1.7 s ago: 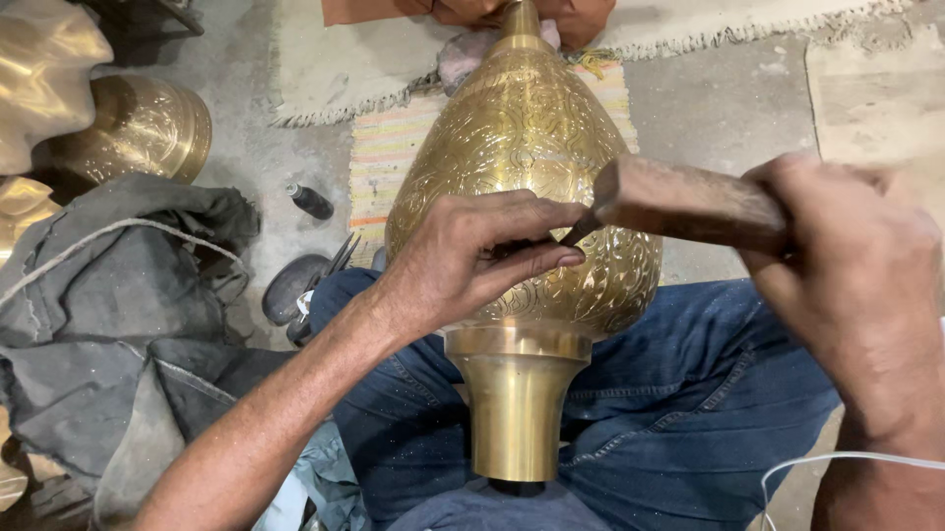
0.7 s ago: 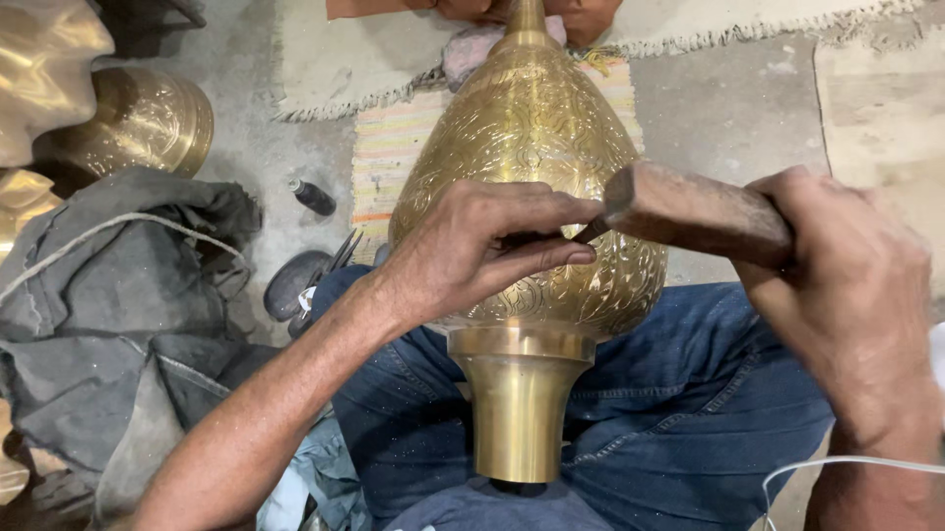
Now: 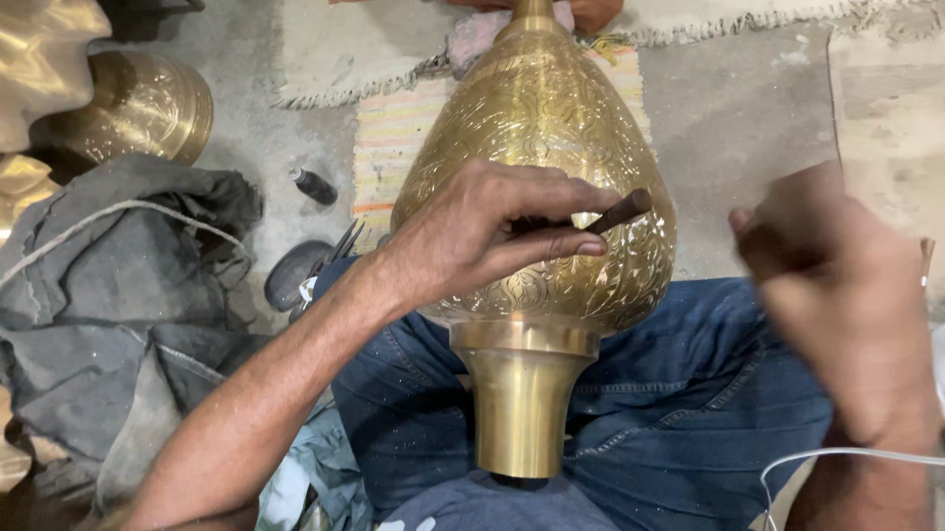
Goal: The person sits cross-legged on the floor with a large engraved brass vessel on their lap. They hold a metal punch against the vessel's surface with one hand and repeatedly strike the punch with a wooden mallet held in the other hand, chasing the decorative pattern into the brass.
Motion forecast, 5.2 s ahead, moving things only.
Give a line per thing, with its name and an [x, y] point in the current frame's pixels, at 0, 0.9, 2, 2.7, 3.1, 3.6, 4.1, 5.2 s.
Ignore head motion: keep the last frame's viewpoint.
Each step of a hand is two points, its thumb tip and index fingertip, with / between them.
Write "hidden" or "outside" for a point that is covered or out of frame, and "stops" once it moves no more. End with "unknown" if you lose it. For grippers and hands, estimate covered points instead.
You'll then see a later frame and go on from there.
wooden mallet: [790, 214] [876, 222] [861, 250] [760, 245] [880, 269] [881, 255] [723, 205] [800, 75]
dark metal punch: [605, 221] [613, 225] [620, 231] [622, 233] [631, 233] [630, 237] [540, 184] [569, 189]
left hand: [592, 257]/[619, 208] [594, 257]/[629, 213] [595, 259]/[639, 219] [592, 259]/[638, 222] [595, 260]/[636, 224] [595, 259]/[640, 228] [541, 215]/[538, 168] [566, 230]/[561, 189]
right hand: [727, 241]/[765, 216] [770, 231]/[795, 227] [773, 236]/[802, 234] [794, 242]/[824, 232] [818, 223]/[817, 242] [777, 241]/[803, 248] [727, 256]/[749, 210] [728, 163]/[746, 132]

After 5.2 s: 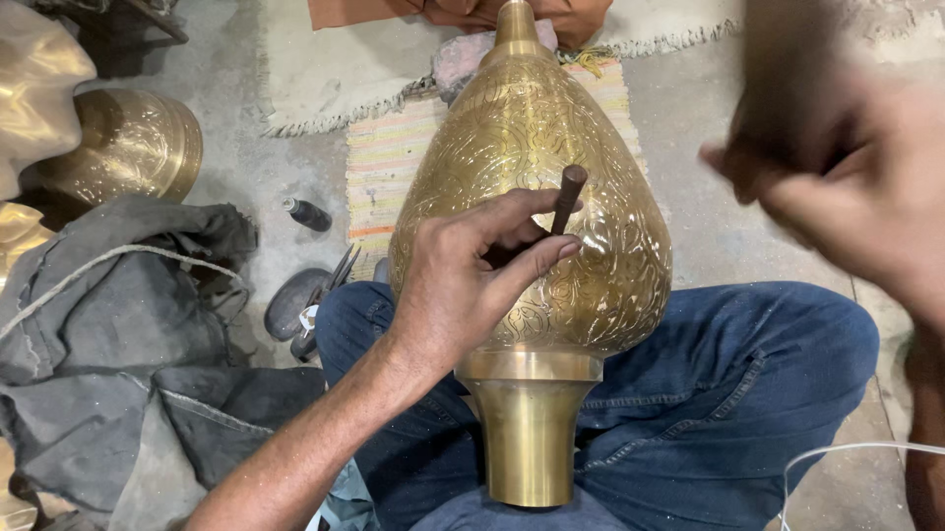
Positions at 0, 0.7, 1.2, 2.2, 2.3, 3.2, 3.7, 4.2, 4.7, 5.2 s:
wooden mallet: [783, 89] [716, 113] [663, 161] [725, 91] [664, 165] [740, 112] [746, 91] [702, 157] [685, 161] [708, 128]
left hand: [562, 252]/[554, 211] [562, 251]/[550, 217] [564, 254]/[555, 217] [557, 254]/[544, 223] [558, 254]/[543, 229] [562, 249]/[559, 208] [567, 248]/[561, 213] [568, 247]/[568, 202] stops
right hand: [717, 176]/[733, 145] [697, 185]/[717, 143] [705, 194]/[714, 151] [697, 179]/[711, 142] [708, 196]/[714, 150] [712, 171]/[736, 131] [705, 191]/[732, 169] [696, 194]/[711, 153] [717, 185]/[736, 155] [718, 181]/[744, 156]

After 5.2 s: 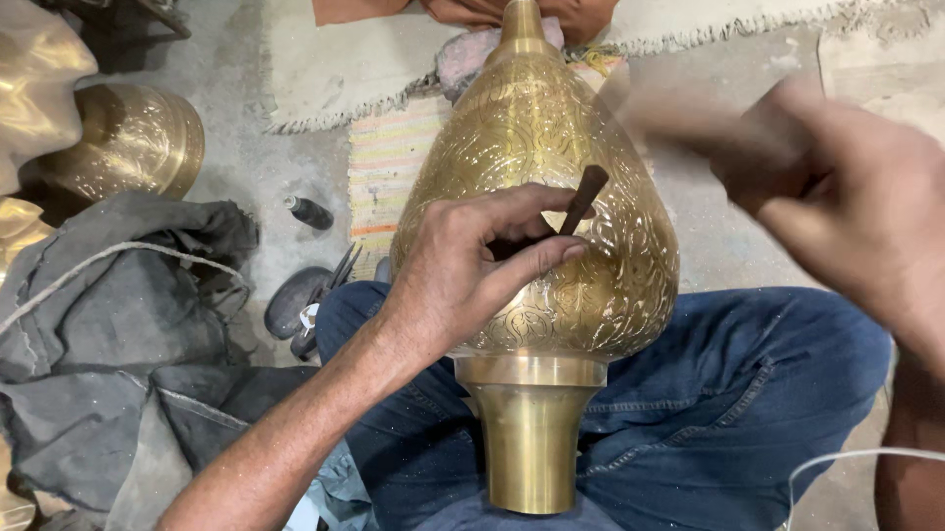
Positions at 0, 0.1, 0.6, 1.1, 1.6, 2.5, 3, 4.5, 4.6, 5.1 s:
wooden mallet: [716, 130] [780, 90] [763, 147] [700, 174] [691, 159] [849, 87] [795, 94] [755, 115] [792, 109] [776, 89]
dark metal punch: [579, 208] [579, 208] [579, 207] [579, 207] [574, 204] [569, 196] [576, 198] [564, 197] [566, 199] [564, 189]
left hand: [573, 254]/[574, 207] [574, 256]/[573, 213] [571, 252]/[572, 206] [569, 249]/[572, 206] [566, 245]/[565, 199] [566, 237]/[568, 188] [571, 243]/[571, 196] [566, 240]/[563, 201] [564, 237]/[558, 197] [567, 230]/[556, 189]
right hand: [726, 184]/[753, 158] [723, 196]/[747, 171] [722, 210]/[736, 176] [729, 222]/[742, 188] [726, 189]/[748, 154] [752, 111]/[769, 117] [720, 165]/[748, 149] [712, 169]/[741, 151] [709, 159]/[738, 149] [703, 169]/[722, 145]

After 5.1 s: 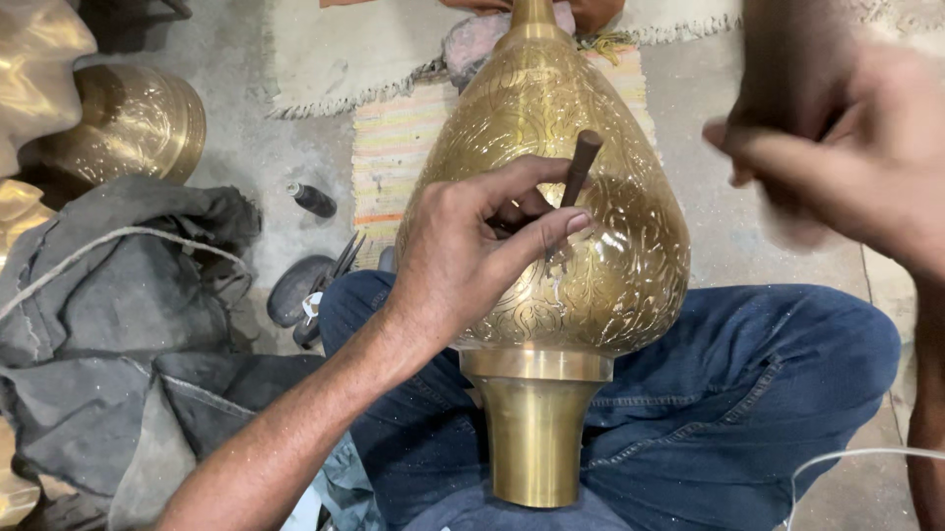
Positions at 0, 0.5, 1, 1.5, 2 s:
wooden mallet: [794, 81] [754, 104] [685, 184] [678, 100] [646, 129]
dark metal punch: [574, 180] [581, 184] [542, 225] [533, 223] [536, 232]
left hand: [576, 223]/[566, 180] [576, 226]/[571, 179] [557, 254]/[537, 208] [551, 251]/[531, 217] [549, 257]/[527, 224]
right hand: [716, 162]/[736, 138] [716, 169]/[729, 126] [733, 214]/[751, 179] [703, 117]/[715, 57] [717, 133]/[705, 80]

